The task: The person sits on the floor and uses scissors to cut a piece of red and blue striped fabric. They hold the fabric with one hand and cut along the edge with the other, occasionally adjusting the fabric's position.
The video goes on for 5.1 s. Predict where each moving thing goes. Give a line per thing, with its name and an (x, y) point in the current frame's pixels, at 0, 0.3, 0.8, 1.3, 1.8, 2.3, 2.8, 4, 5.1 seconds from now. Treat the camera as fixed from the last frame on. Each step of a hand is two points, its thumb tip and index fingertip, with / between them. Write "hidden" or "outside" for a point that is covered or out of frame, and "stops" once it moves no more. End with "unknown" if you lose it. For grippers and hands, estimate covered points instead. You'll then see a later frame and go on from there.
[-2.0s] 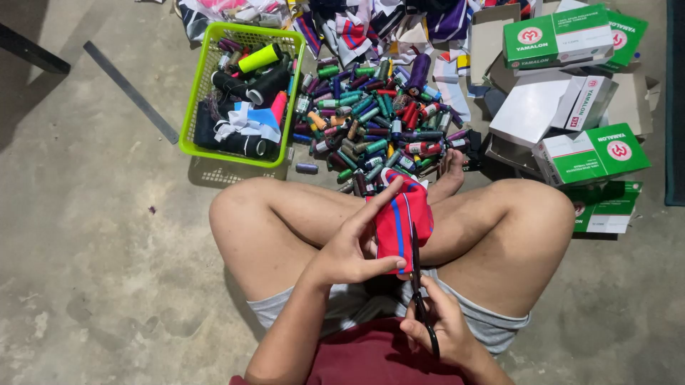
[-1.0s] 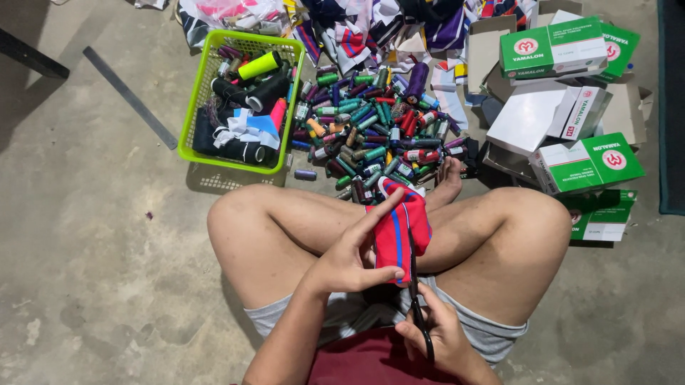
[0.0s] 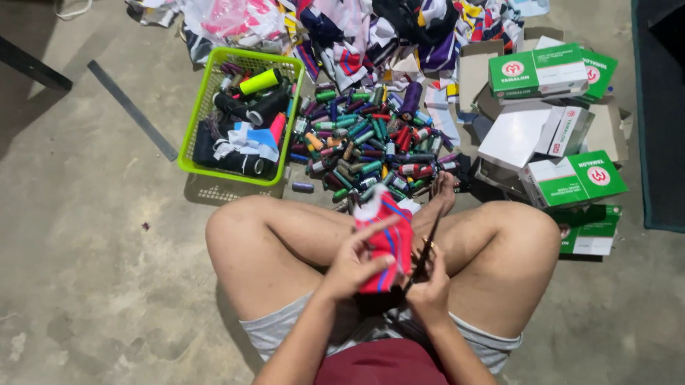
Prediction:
red and blue striped fabric: (383, 242) (378, 236) (416, 180) (409, 225) (400, 223) (382, 221) (383, 223) (381, 237) (380, 238)
black scissors: (422, 260) (420, 229) (489, 222) (467, 275) (403, 302) (402, 305) (410, 307) (401, 311) (400, 308)
left hand: (395, 259)/(398, 218) (364, 233)/(365, 198) (369, 197)/(383, 186) (376, 241)/(380, 220) (374, 241)/(376, 205) (375, 247)/(373, 197) (378, 251)/(378, 193) (385, 273)/(386, 202) (386, 275)/(385, 201)
right hand: (396, 272)/(425, 242) (410, 250)/(422, 212) (456, 233)/(493, 188) (440, 287)/(472, 257) (396, 330)/(386, 296) (395, 336)/(382, 297) (408, 347)/(392, 302) (385, 348)/(385, 289) (380, 338)/(388, 292)

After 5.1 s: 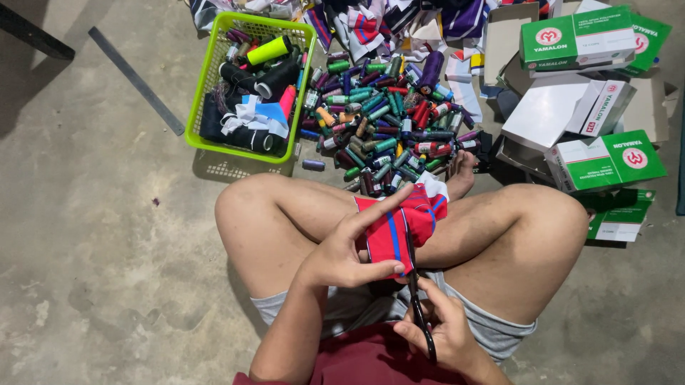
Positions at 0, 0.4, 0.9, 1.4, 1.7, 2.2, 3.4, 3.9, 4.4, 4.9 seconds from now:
red and blue striped fabric: (400, 228) (402, 228) (397, 220) (389, 229) (424, 147) (420, 212) (416, 207) (418, 211) stops
black scissors: (416, 297) (416, 297) (419, 297) (428, 203) (506, 125) (468, 237) (427, 295) (426, 294) (425, 292) (422, 290)
left hand: (406, 268)/(407, 188) (406, 269)/(409, 189) (398, 251)/(395, 174) (387, 199)/(390, 187) (392, 132)/(405, 106) (388, 225)/(394, 210) (413, 240)/(409, 188) (415, 249)/(410, 194) stops
right hand: (394, 327)/(404, 280) (393, 325)/(402, 281) (402, 331)/(405, 283) (411, 217)/(428, 183) (483, 156)/(517, 112) (456, 263)/(473, 235) (414, 328)/(411, 279) (410, 332)/(409, 277) (410, 330)/(410, 275) (401, 319)/(410, 273)

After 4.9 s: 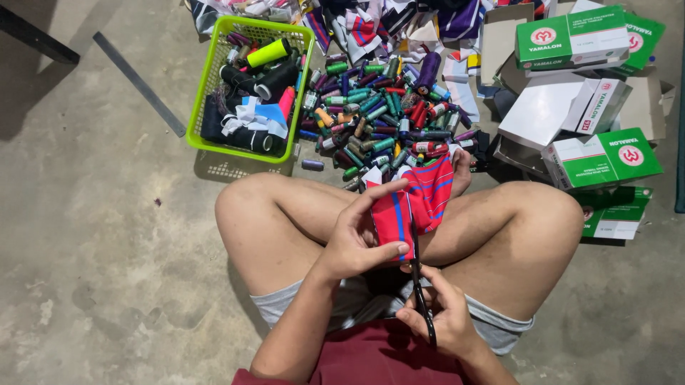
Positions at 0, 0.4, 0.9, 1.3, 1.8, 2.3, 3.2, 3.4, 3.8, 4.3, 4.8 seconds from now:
red and blue striped fabric: (410, 206) (409, 207) (401, 199) (413, 212) (417, 176) (403, 205) stops
black scissors: (417, 284) (417, 282) (440, 261) (427, 199) (472, 215) (422, 284) (420, 279) (420, 280) (418, 278) (418, 279) (416, 289)
left hand: (408, 246)/(404, 185) (409, 246)/(405, 186) (384, 219)/(375, 168) (406, 233)/(414, 206) (377, 209)/(396, 192) (387, 223)/(388, 187) (401, 233)/(406, 181) (403, 236)/(408, 182) (402, 238)/(410, 184) (404, 240)/(412, 185) (400, 232)/(405, 182)
right hand: (397, 313)/(406, 268) (394, 309)/(404, 266) (415, 275)/(445, 248) (413, 229)/(429, 194) (469, 241)/(478, 200) (420, 318)/(414, 279) (410, 311)/(413, 261) (409, 310)/(412, 261) (404, 309)/(409, 263) (405, 308)/(409, 266) (403, 315)/(403, 272)

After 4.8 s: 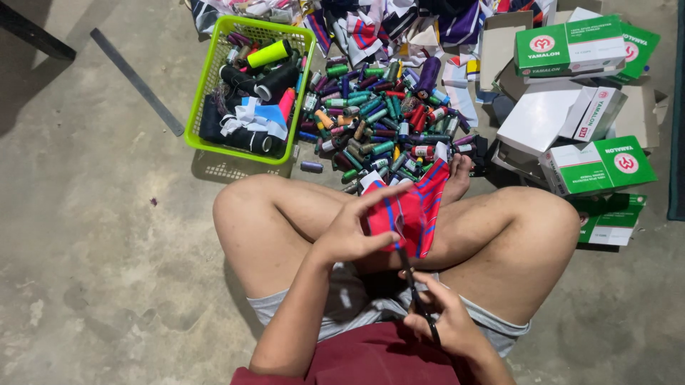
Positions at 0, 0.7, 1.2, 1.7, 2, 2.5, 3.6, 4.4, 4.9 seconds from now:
red and blue striped fabric: (405, 213) (402, 219) (420, 201) (408, 213) (406, 210) (408, 213) stops
black scissors: (415, 293) (437, 226) (467, 232) (425, 289) (422, 285) (423, 288) (419, 285) (416, 286) (419, 291)
left hand: (401, 236)/(406, 186) (382, 217)/(388, 198) (397, 227)/(399, 205) (390, 224)/(388, 185) (399, 231)/(401, 181) (409, 241)/(414, 183) (409, 245)/(414, 186) (403, 232)/(406, 184) (403, 238)/(398, 171)
right hand: (402, 319)/(402, 276) (424, 238)/(436, 207) (450, 253)/(473, 213) (423, 327)/(427, 275) (421, 326)/(419, 269) (410, 318)/(422, 262) (404, 314)/(417, 263) (407, 324)/(417, 270) (410, 329)/(419, 275)

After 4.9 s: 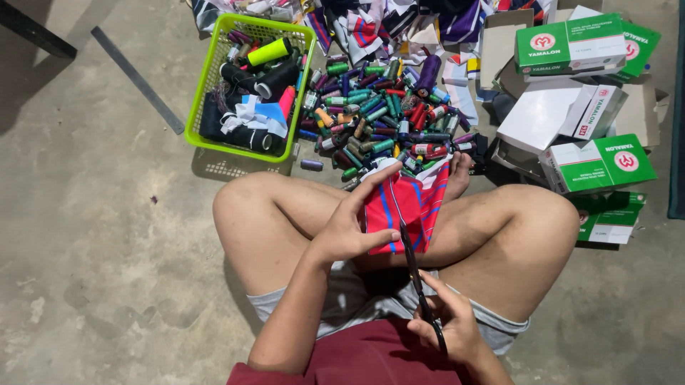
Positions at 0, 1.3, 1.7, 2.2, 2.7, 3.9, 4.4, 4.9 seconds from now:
red and blue striped fabric: (402, 211) (404, 219) (404, 213) (395, 221) (418, 212) (404, 213) stops
black scissors: (418, 288) (419, 287) (448, 289) (441, 203) (464, 221) (416, 269) (415, 277) (418, 277)
left hand: (402, 233)/(397, 167) (408, 253)/(413, 184) (376, 186)/(388, 174) (379, 195)/(390, 186) (398, 226)/(404, 189) (380, 203)/(396, 194) (391, 207)/(397, 179) (393, 214)/(405, 184)
right hand: (409, 325)/(419, 271) (406, 320)/(419, 269) (424, 305)/(454, 269) (430, 208)/(446, 169) (457, 248)/(471, 202) (406, 300)/(416, 255) (407, 311)/(415, 264) (412, 309)/(415, 266)

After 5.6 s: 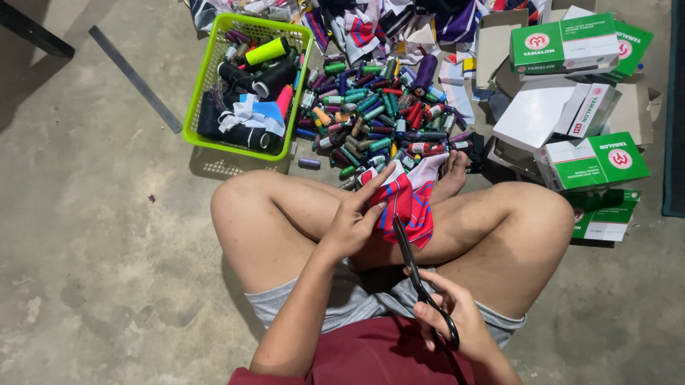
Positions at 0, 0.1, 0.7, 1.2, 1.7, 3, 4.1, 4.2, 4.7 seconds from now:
left hand: (382, 203)/(393, 164) (384, 203)/(393, 165) (401, 222)/(387, 165) (402, 223)/(387, 166) (402, 226)/(389, 167) (399, 223)/(402, 190) (406, 241)/(405, 188) stops
right hand: (414, 305)/(406, 273) (411, 305)/(407, 270) (397, 304)/(409, 257) (397, 303)/(410, 257) (394, 300)/(409, 255) (398, 316)/(409, 260) stops

